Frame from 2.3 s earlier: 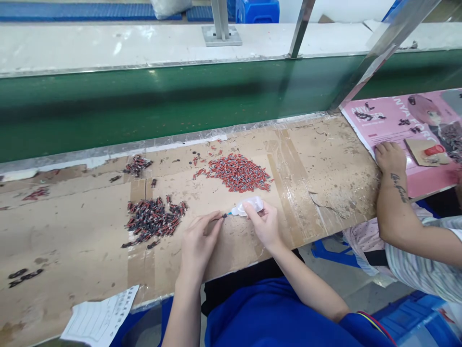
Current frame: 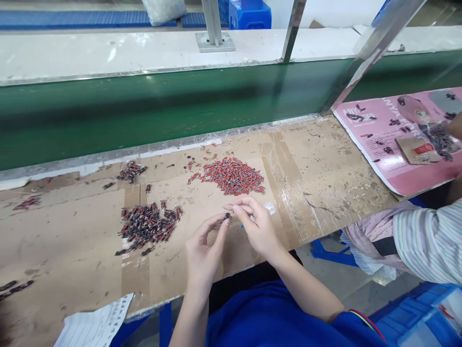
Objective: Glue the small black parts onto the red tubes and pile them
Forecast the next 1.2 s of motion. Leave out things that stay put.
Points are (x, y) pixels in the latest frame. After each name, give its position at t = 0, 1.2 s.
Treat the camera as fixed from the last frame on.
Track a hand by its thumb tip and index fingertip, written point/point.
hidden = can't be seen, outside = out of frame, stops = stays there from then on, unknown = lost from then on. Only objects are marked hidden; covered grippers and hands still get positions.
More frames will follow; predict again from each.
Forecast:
right hand: (234, 205)/(232, 206) (230, 218)/(233, 222)

